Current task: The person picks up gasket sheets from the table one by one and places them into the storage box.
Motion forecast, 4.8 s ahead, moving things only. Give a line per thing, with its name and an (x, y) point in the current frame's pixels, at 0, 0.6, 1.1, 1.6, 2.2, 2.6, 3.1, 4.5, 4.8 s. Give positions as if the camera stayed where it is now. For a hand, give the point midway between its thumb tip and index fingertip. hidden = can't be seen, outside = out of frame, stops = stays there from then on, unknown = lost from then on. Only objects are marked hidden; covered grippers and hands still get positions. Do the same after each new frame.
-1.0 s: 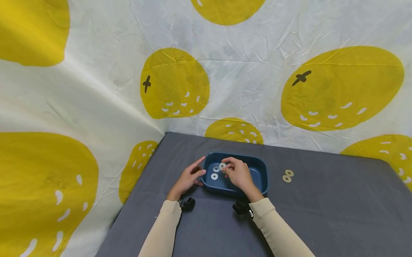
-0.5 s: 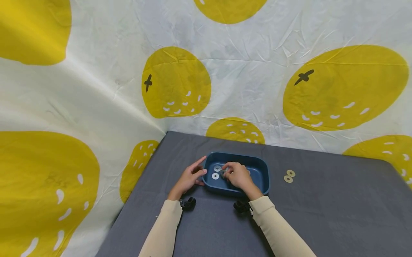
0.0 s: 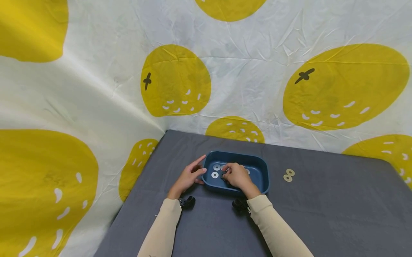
round metal washer gasket: (288, 178) (288, 178) (288, 178) (288, 178) (287, 178) (288, 179) (289, 180) (253, 165) (245, 167)
right hand: (227, 175) (226, 168) (271, 163) (295, 177) (294, 179) (294, 180) (295, 181) (260, 166) (251, 167)

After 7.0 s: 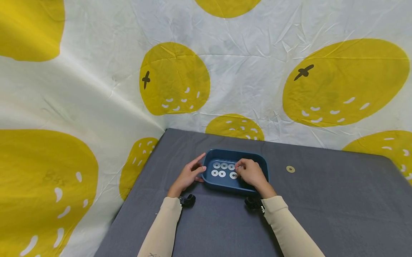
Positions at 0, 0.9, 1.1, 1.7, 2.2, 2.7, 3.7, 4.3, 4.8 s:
round metal washer gasket: (290, 169) (290, 169) (290, 169) (290, 169) (290, 170) (291, 170) (288, 170) (278, 159) (265, 160)
right hand: (240, 168) (293, 159) (297, 165) (297, 170) (298, 171) (298, 171) (292, 171) (284, 158) (270, 159)

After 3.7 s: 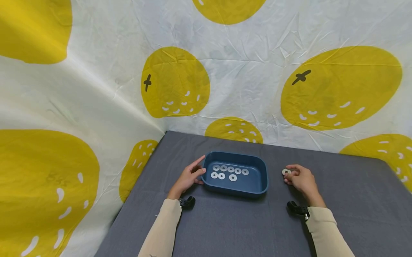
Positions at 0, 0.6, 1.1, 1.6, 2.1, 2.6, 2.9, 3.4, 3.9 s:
round metal washer gasket: (286, 172) (277, 161) (263, 161) (252, 162) (243, 167) (242, 174) (242, 175) (241, 177) (239, 178)
right hand: (291, 173) (282, 160) (269, 161) (258, 163) (247, 167) (246, 175) (246, 176) (245, 178) (244, 179)

